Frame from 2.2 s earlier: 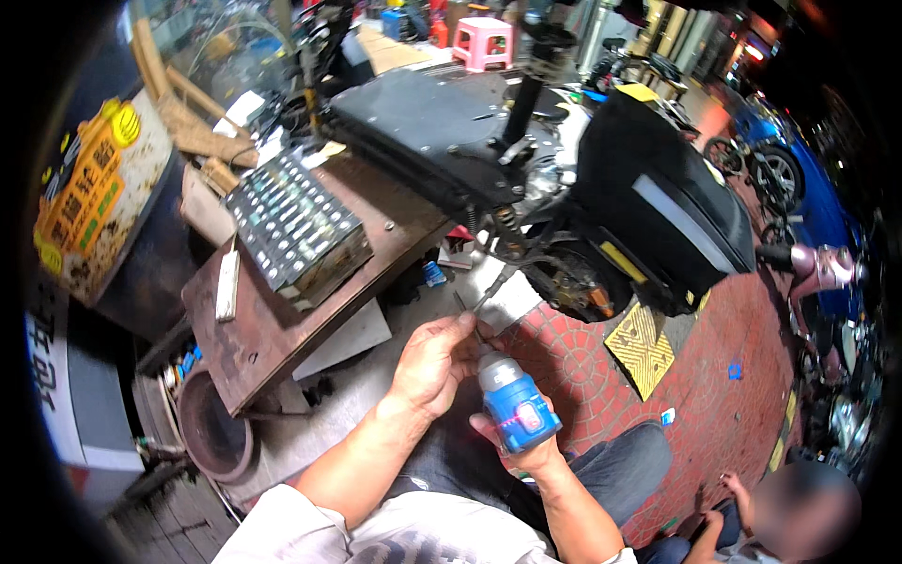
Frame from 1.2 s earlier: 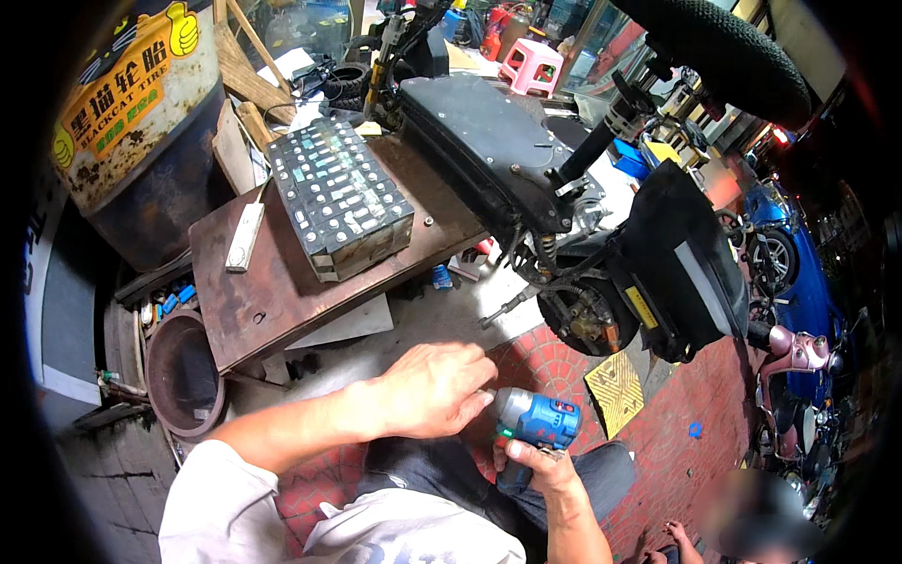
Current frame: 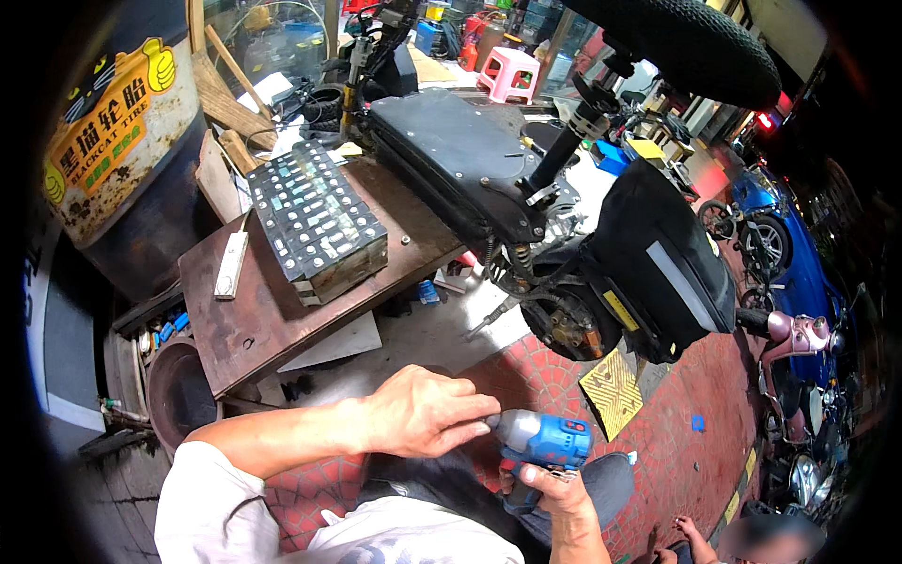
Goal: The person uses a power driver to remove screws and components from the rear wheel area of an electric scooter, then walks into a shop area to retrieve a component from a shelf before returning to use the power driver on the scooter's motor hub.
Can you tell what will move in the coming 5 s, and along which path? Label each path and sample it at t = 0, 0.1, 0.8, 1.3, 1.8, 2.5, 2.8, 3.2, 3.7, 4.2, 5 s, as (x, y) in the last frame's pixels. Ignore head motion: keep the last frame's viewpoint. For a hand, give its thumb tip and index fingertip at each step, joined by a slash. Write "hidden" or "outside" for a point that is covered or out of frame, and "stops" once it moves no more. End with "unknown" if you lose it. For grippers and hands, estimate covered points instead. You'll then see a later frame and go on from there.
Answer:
small blue cordless driver: (544, 443) (552, 437) (445, 200) (403, 183) (396, 187) (400, 190) (393, 187) stops
silver and dark blue impact wrench: hidden hidden hidden hidden hidden hidden hidden hidden hidden (572, 229) (547, 254)
deep metal socket: hidden hidden hidden hidden hidden hidden hidden hidden hidden (679, 221) (585, 227)
left hand: (478, 432)/(491, 407) (465, 420)/(476, 388) (256, 303)/(255, 310) (261, 306)/(257, 312) (262, 307)/(259, 315) (258, 306)/(258, 313) (244, 306)/(249, 315) (233, 269)/(241, 273) (696, 104)/(682, 92) (672, 126)/(674, 149) (652, 122)/(667, 147)
right hand: (523, 471)/(515, 442) (538, 466)/(518, 434) (413, 222)/(434, 198) (378, 207)/(389, 189) (387, 222)/(388, 198) (394, 232)/(395, 209) (435, 342)/(436, 322) (755, 423)/(746, 416) (701, 296)/(692, 293) (609, 240)/(604, 233) (546, 267)/(544, 254)

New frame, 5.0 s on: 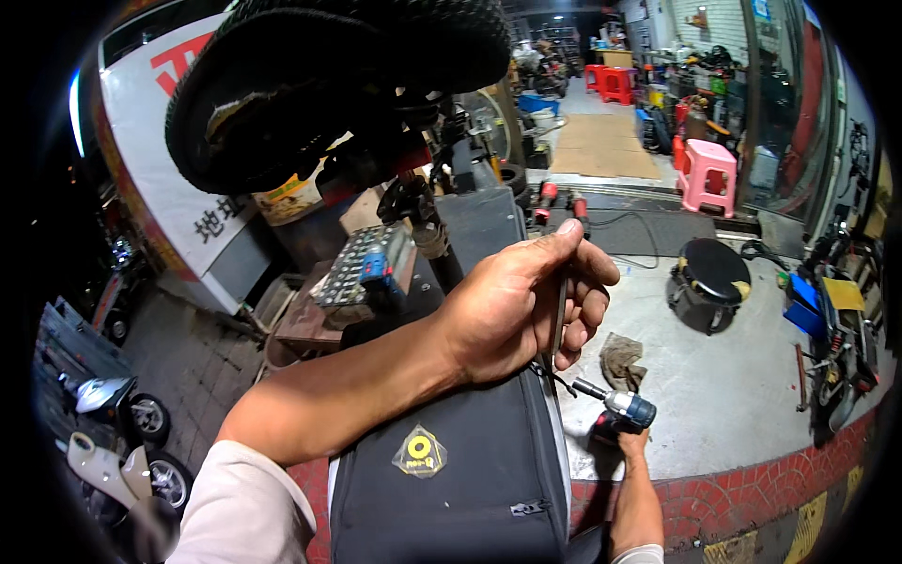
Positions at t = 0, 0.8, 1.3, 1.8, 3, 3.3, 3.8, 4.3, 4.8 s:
silver and dark blue impact wrench: (629, 410) hidden (186, 506) (299, 496) (338, 509) (345, 512) (331, 494) (351, 483) (375, 488)
long thin driver bit: (561, 303) hidden hidden (327, 374) (280, 428) (341, 423) (339, 407) (408, 464) (408, 461)
deep metal socket: (589, 389) outside (229, 488) (215, 338) (184, 347) (176, 349) (214, 364) hidden hidden
left hand: (557, 222)/(607, 275) (518, 309)/(531, 422) (234, 437)/(230, 500) (329, 331)/(347, 351) (266, 440)/(284, 430) (267, 379)/(285, 394) (321, 349)/(340, 392) (406, 463)/(394, 476) (430, 482)/(420, 492)

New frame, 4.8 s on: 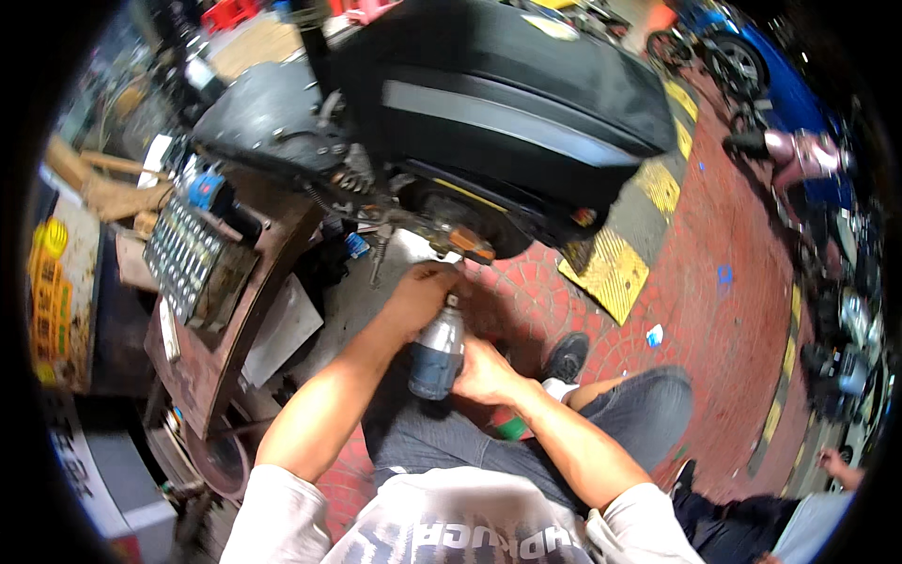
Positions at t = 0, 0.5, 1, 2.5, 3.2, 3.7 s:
silver and dark blue impact wrench: (438, 355) (408, 348) (403, 356) (381, 351) (397, 343) (387, 342)
long thin driver bit: (424, 282) (420, 285) (404, 293) (409, 285) (432, 266) (432, 267)
left hand: (460, 266)/(465, 287) (431, 262)/(437, 270) (412, 274)/(418, 264) (438, 271)/(430, 280) (446, 273)/(435, 280) (446, 271)/(431, 285)
right hand: (441, 380)/(436, 339) (431, 372)/(428, 333) (428, 375)/(424, 340) (386, 375)/(396, 327) (406, 361)/(417, 321) (384, 359)/(398, 325)

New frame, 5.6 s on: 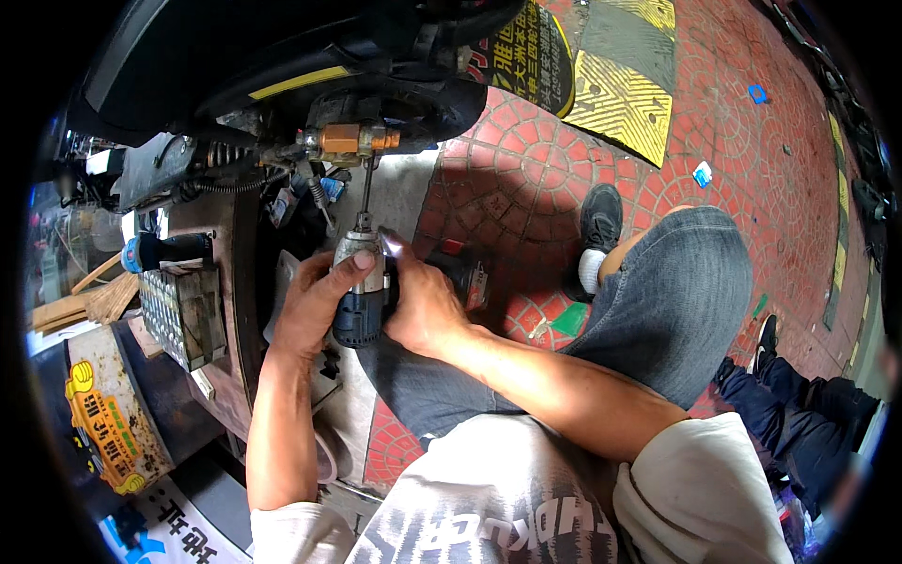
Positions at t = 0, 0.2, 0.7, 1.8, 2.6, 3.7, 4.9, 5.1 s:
silver and dark blue impact wrench: (361, 289) (361, 295) (356, 297) (367, 294) (384, 319) (351, 248) (360, 266) (371, 258)
long thin driver bit: (368, 186) (369, 184) (370, 180) (376, 176) hidden (298, 260) hidden hidden
left hand: (367, 250)/(364, 257) (380, 202)/(376, 219) (379, 187)/(374, 219) (372, 183)/(382, 216) (334, 244)/(353, 253) (313, 283)/(326, 277) (267, 207)/(256, 203) (276, 175)/(320, 180)
right hand: (394, 305)/(392, 236) (394, 304)/(386, 258) (374, 303)/(378, 241) (379, 301)/(385, 244) (435, 318)/(409, 283) (354, 271)/(371, 232) (364, 281)/(378, 246) (392, 244)/(401, 224)

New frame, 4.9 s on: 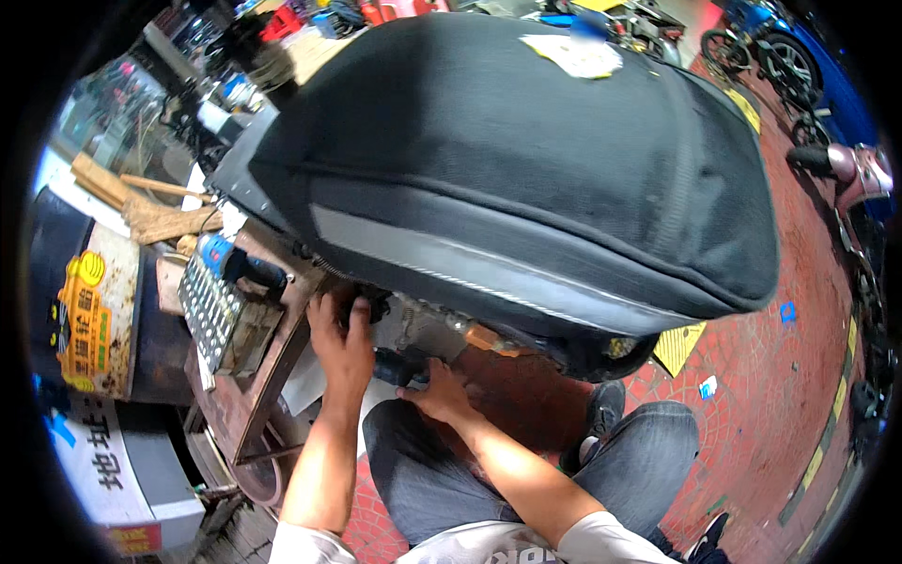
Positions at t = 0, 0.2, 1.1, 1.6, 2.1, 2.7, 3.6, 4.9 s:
silver and dark blue impact wrench: (399, 368) (413, 369) (407, 393) (407, 393) (407, 393) hidden hidden hidden
left hand: (363, 303)/(351, 290) (395, 300)/(419, 311) (453, 276)/(457, 296) (449, 268)/(451, 316) (421, 268)/(451, 304) (417, 275)/(449, 300) (392, 273)/(432, 269) (389, 436)/(386, 466)
right hand: (401, 387)/(423, 361) (438, 371)/(450, 355) (461, 342)/(505, 305) (467, 355)/(473, 297) (453, 332)/(441, 277) (447, 332)/(438, 291) (431, 323)/(408, 279) (483, 542)/(465, 478)

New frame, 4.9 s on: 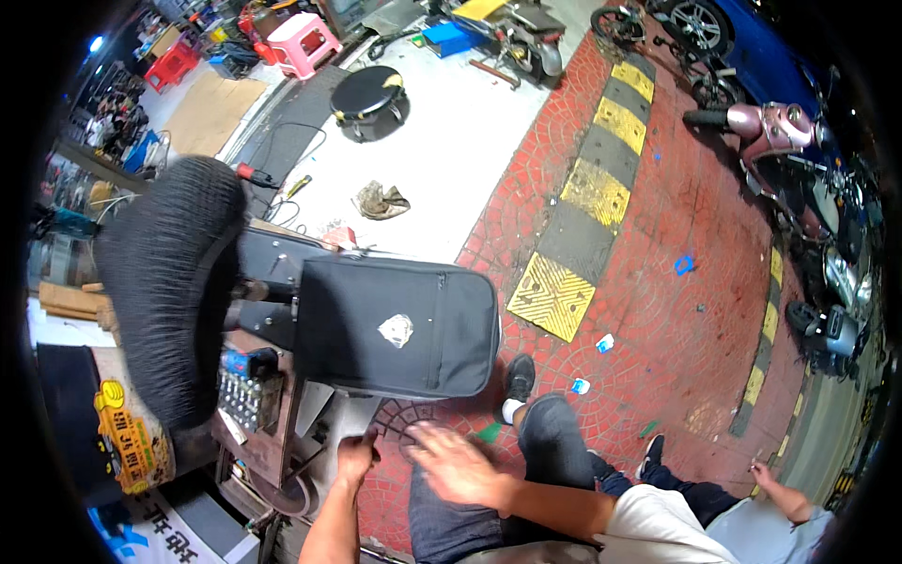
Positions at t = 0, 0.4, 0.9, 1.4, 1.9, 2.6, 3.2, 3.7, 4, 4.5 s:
left hand: (373, 430)/(377, 448) (380, 511)/(378, 507) (453, 466)/(459, 468) (353, 274)/(358, 276) (235, 181)/(240, 182) (230, 145)/(235, 143) (136, 141)/(139, 146) (56, 198)/(49, 210) unknown
right hand: (431, 472)/(412, 443) (696, 372)/(702, 368) (695, 193)/(694, 196) (555, 43)/(552, 48) (406, 17)/(410, 21) (263, 25)/(266, 27) (171, 61)/(173, 63) (159, 73)/(162, 76) (138, 101)/(142, 102) (140, 103)/(144, 104)

